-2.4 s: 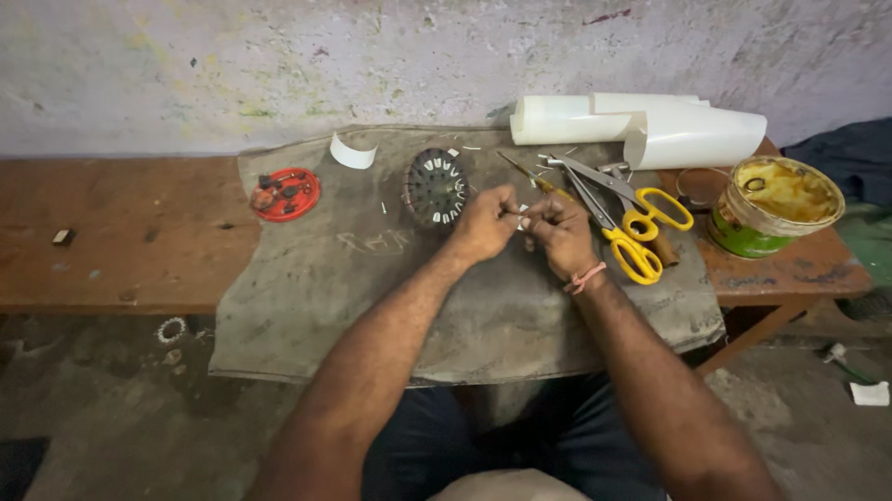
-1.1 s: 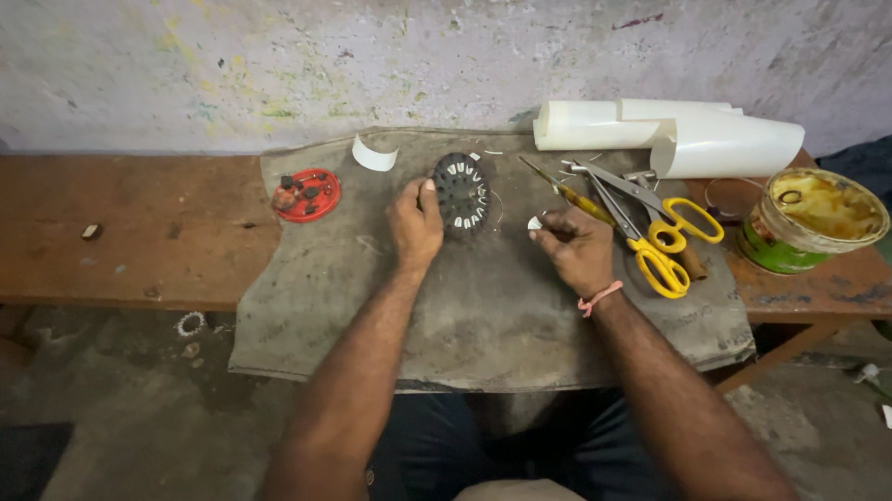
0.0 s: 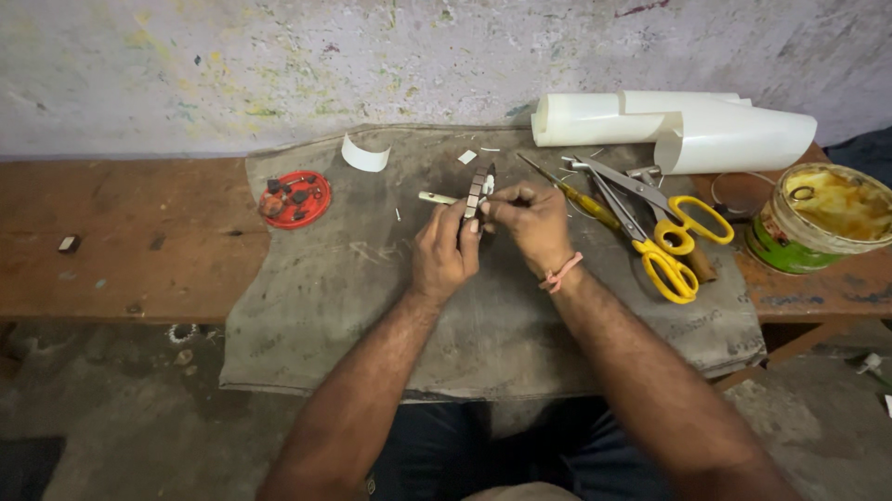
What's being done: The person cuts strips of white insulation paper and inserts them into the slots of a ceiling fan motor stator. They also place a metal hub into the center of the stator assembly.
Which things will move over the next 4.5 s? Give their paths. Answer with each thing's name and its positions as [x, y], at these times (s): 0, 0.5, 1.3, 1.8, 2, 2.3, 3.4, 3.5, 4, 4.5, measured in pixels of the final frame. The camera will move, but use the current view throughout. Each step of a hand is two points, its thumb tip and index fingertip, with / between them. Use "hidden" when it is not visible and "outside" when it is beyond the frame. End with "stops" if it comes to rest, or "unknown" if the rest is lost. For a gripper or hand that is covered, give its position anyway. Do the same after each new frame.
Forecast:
right hand: [488, 204]/[488, 203] [487, 208]/[491, 209] [486, 213]/[498, 209] [494, 214]/[498, 205] [496, 211]/[498, 206] [494, 211]/[496, 205] [489, 210]/[492, 207] [490, 211]/[492, 206] [496, 213]/[501, 164] [493, 208]/[498, 164]

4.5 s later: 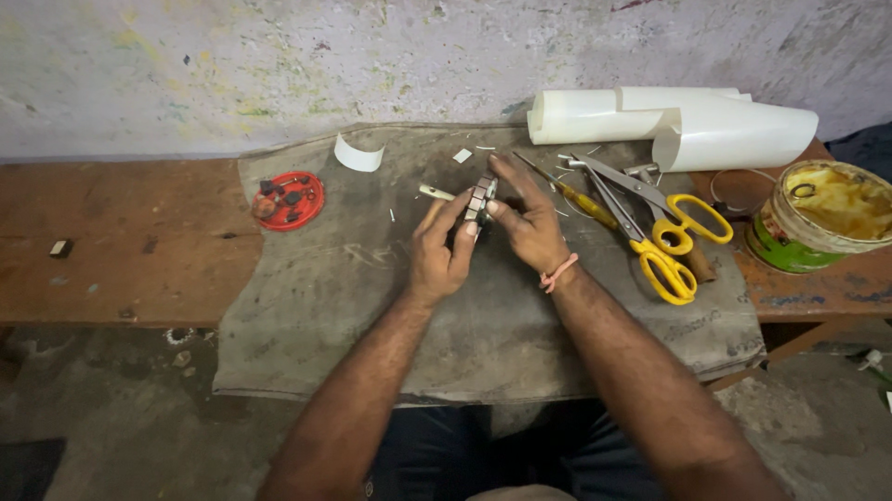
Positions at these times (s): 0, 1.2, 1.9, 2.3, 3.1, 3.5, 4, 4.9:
round slotted fan motor stator: [479, 203] [477, 201] [477, 195] [453, 188] stops
left hand: [471, 223]/[472, 191] [468, 219]/[469, 190] [464, 212]/[464, 184] [419, 189]/[429, 177] [420, 188]/[429, 174] [419, 187]/[433, 177] [417, 183]/[433, 176] [441, 176]/[426, 179]
right hand: [490, 207]/[494, 162] [486, 204]/[494, 162] [486, 199]/[497, 155] [477, 207]/[486, 171] [458, 189]/[449, 180] [462, 196]/[450, 181] [473, 200]/[476, 185] [475, 207]/[475, 194]

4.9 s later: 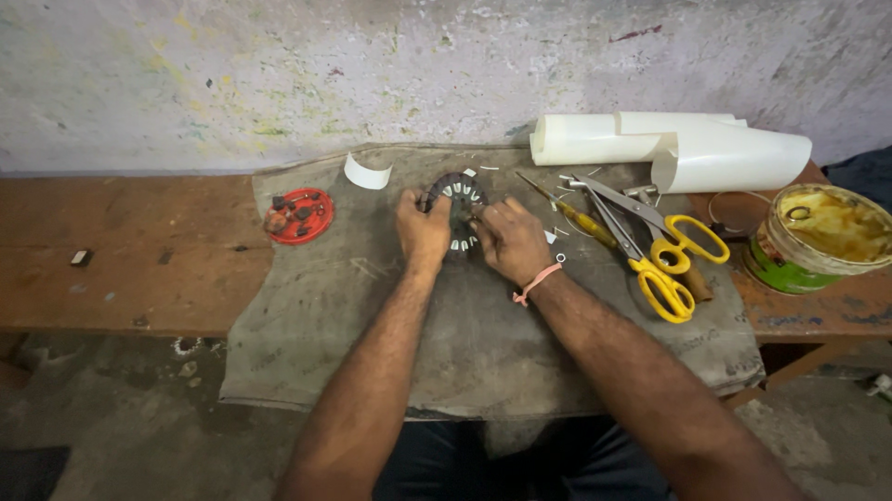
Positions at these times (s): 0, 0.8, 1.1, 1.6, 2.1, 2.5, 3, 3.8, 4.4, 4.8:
round slotted fan motor stator: [457, 212] [463, 213] [462, 212] [458, 217] [471, 205] [477, 201] [473, 200] [468, 219] stops
curved white insulation paper strip: [367, 174] [367, 174] [367, 174] [367, 174] [367, 174] [367, 174] [366, 171] [416, 246] [397, 236] [407, 273]
left hand: [444, 196]/[430, 199] [445, 187]/[432, 191] [446, 184]/[432, 189] [442, 224]/[428, 225] [442, 195]/[433, 187] [389, 181]/[383, 180] [410, 206]/[398, 194] [389, 204]/[390, 195] [382, 227]/[374, 221] [400, 235]/[395, 243]
right hand: [476, 226]/[477, 213] [478, 226]/[479, 214] [479, 225]/[480, 212] [482, 223]/[484, 212] [486, 218]/[488, 199] [491, 218]/[486, 189] [498, 221]/[485, 190] [539, 186]/[543, 169] [536, 193]/[539, 177] [525, 193]/[530, 175]

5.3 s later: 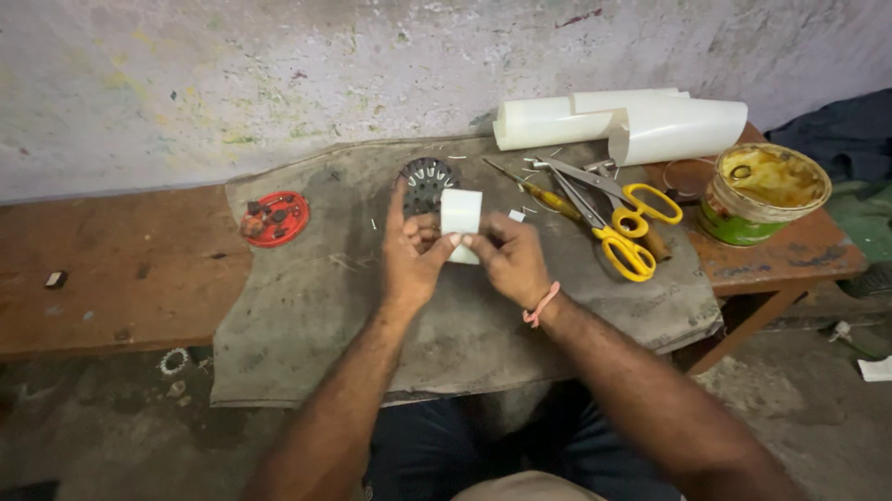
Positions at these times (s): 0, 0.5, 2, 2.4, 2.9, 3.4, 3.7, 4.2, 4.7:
curved white insulation paper strip: [461, 223] [447, 218] [459, 75] [472, 83] stops
large yellow-handled scissors: [613, 188] [591, 181] [522, 200] [518, 212] stops
left hand: [451, 239]/[423, 197] [448, 225]/[448, 221] [459, 105]/[440, 55] [471, 114]/[454, 65] stops
right hand: [467, 238]/[465, 232] [580, 203]/[595, 185] [537, 252]/[520, 205] [531, 257]/[518, 209] stops

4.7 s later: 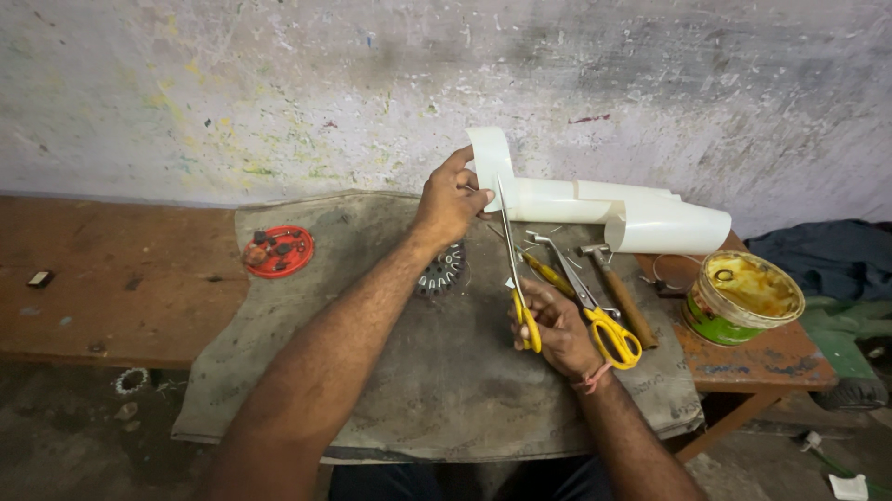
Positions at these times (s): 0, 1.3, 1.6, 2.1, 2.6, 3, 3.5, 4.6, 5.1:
curved white insulation paper strip: [492, 167] [492, 178] [493, 176] [493, 176] [504, 199] [503, 201] [508, 208] [509, 215] [510, 216]
left hand: [490, 195]/[480, 147] [488, 185]/[481, 147] [490, 187]/[479, 143] [490, 185]/[481, 142] [504, 208]/[496, 165] [503, 211]/[496, 171] [507, 219]/[499, 177] [513, 224]/[513, 186] [514, 224]/[512, 185]

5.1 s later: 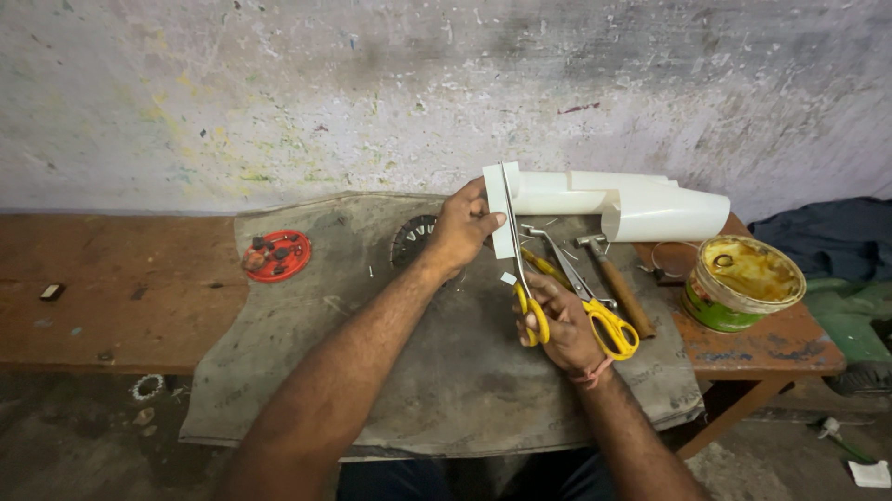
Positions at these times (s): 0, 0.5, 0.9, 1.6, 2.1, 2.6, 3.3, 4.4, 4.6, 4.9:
curved white insulation paper strip: [499, 210] [502, 216] [497, 243] [468, 176] [489, 172] [491, 192] stops
large yellow-handled scissors: [520, 267] [536, 263] [556, 265] [525, 273] [516, 274] stops
left hand: [503, 218]/[500, 179] [504, 220]/[506, 197] [496, 237]/[500, 229] [458, 188]/[464, 167] [475, 175]/[475, 170] [484, 186]/[484, 186] stops
right hand: [529, 320]/[519, 278] [538, 308]/[529, 266] [533, 308]/[538, 271] [533, 329]/[515, 282] [526, 337]/[508, 286] [512, 338]/[511, 287] stops

